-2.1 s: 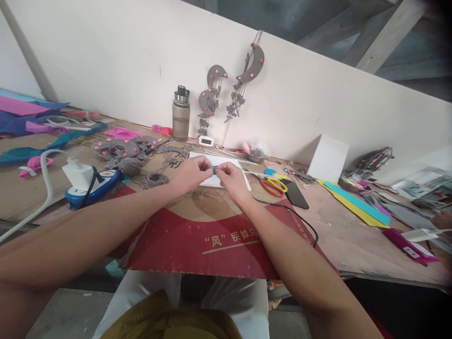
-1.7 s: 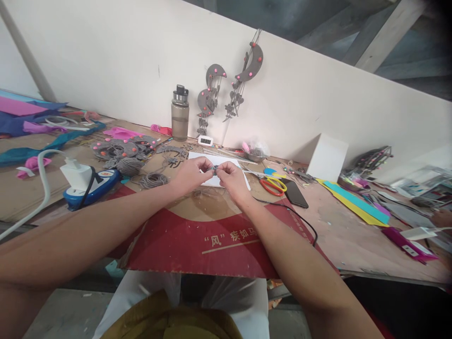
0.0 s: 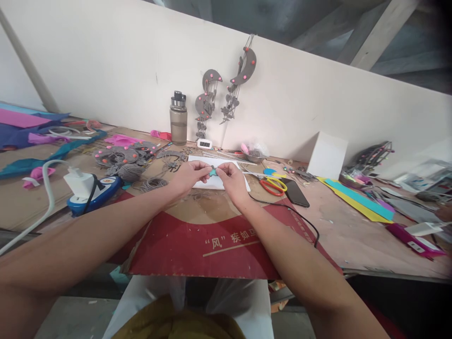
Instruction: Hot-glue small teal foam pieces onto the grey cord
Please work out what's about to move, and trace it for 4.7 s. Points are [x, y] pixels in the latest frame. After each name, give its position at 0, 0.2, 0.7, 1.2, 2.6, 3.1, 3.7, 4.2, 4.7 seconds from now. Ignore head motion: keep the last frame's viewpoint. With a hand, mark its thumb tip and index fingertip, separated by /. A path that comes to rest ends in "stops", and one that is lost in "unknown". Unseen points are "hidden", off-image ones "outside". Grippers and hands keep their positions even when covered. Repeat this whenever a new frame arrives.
small teal foam star: [213, 172] [216, 172] [211, 173] [214, 172] [213, 187] stops
right hand: [218, 169]/[219, 170] [220, 168]/[220, 173] [218, 171]/[218, 172] [218, 170]/[220, 171] [216, 174]/[215, 169] [213, 175]/[214, 174] [212, 177]/[214, 178] [212, 172]/[215, 176] [206, 176]/[213, 178]

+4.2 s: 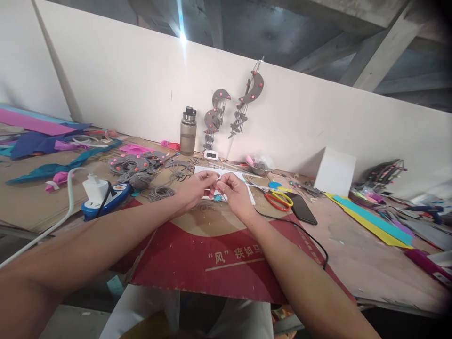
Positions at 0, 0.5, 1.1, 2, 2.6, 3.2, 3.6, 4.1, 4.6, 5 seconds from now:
small teal foam star: [218, 198] [217, 198] [218, 197] [218, 197] [221, 186] [218, 183] [215, 179] [205, 167] [195, 159] [191, 155]
length of grey cord: [209, 208] [210, 207] [211, 206] [210, 206] [210, 207] [210, 206] [212, 205] [215, 194] [212, 186] [217, 189]
left hand: [218, 176]/[218, 177] [218, 174]/[217, 176] [219, 181]/[219, 184] [215, 197]/[213, 196] [220, 189]/[218, 192] [218, 181]/[215, 184] [216, 177]/[213, 179] [205, 166]/[202, 168] [194, 160]/[192, 160] [189, 157]/[188, 158]
right hand: [218, 184]/[221, 187] [212, 187]/[219, 189] [218, 183]/[220, 184] [220, 200]/[221, 197] [222, 190]/[222, 191] [222, 183]/[223, 186] [222, 186]/[221, 188] [214, 189]/[215, 193] [224, 199]/[212, 196] [235, 211]/[222, 216]

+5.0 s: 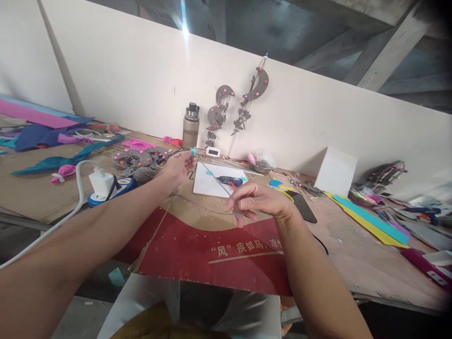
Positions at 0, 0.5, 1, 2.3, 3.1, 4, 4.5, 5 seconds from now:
small teal foam star: [194, 152] [194, 150] [210, 165] stops
length of grey cord: [221, 186] [209, 209] [210, 209] [211, 211] stops
blue hot glue gun: [230, 181] [230, 181] [233, 182] [229, 167] stops
left hand: [193, 153]/[191, 154] [193, 152]/[191, 153] [210, 164]/[206, 165] stops
right hand: [240, 206]/[227, 211] [230, 199]/[233, 204] [240, 191]/[243, 189] [228, 180]/[229, 172] stops

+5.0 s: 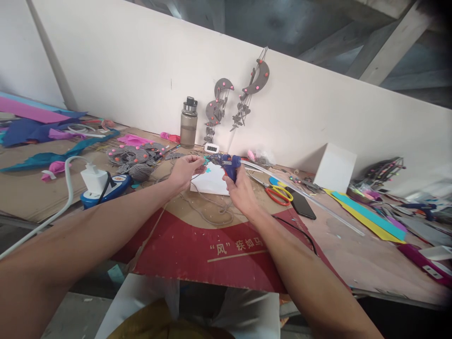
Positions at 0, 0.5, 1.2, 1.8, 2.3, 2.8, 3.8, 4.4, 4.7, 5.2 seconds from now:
small teal foam star: [206, 161] [206, 161] [207, 161] [206, 161] [207, 160] [208, 163] [219, 172] [219, 176] [220, 176] [223, 176]
blue hot glue gun: [229, 163] [228, 163] [230, 163] [230, 162] [235, 161] [233, 175] hidden hidden hidden hidden
left hand: [207, 160]/[203, 162] [207, 160]/[203, 162] [207, 160]/[204, 162] [207, 160]/[203, 162] [206, 159]/[203, 162] [208, 162]/[204, 163] [217, 173]/[215, 174] [218, 176]/[216, 178] [220, 176]/[218, 178] [221, 172]/[221, 176]
right hand: [227, 177]/[229, 166] [227, 178]/[229, 167] [228, 177]/[231, 165] [228, 177]/[230, 166] [231, 175]/[233, 165] [235, 182]/[238, 185] [227, 175]/[226, 175] [226, 173]/[223, 172] [226, 174]/[224, 176] [228, 174]/[226, 177]

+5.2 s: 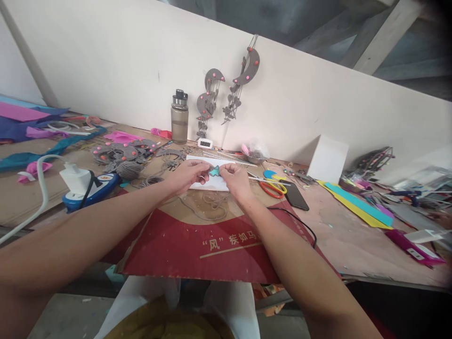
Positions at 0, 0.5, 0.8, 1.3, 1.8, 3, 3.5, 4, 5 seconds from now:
left hand: [212, 167]/[212, 171] [213, 174]/[212, 175] [211, 173]/[210, 175] [217, 177]/[216, 177] [208, 173]/[210, 173] [212, 173]/[212, 174] [209, 175]/[210, 175] [213, 172]/[213, 175] [212, 166]/[212, 176]

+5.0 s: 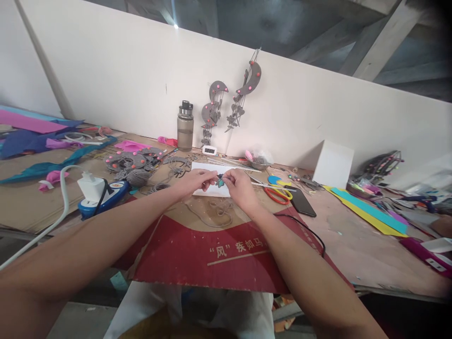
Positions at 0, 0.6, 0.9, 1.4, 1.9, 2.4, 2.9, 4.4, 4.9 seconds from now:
small teal foam star: [220, 183] [219, 182] [221, 182] [220, 184] [215, 174] [211, 169] [208, 167] [198, 160] [198, 160]
blue hot glue gun: hidden hidden hidden hidden hidden [229, 180] hidden [225, 167] [224, 168]
left hand: [218, 174]/[218, 183] [219, 177]/[219, 185] [218, 176]/[218, 185] [220, 180]/[217, 183] [216, 178]/[210, 176] [212, 170]/[208, 167] [210, 168]/[205, 168] [202, 162]/[196, 166] [202, 163]/[195, 165]
right hand: [226, 179]/[223, 182] [223, 180]/[221, 180] [224, 179]/[223, 180] [223, 178]/[222, 176] [221, 182]/[221, 183] [235, 181]/[242, 181] unknown

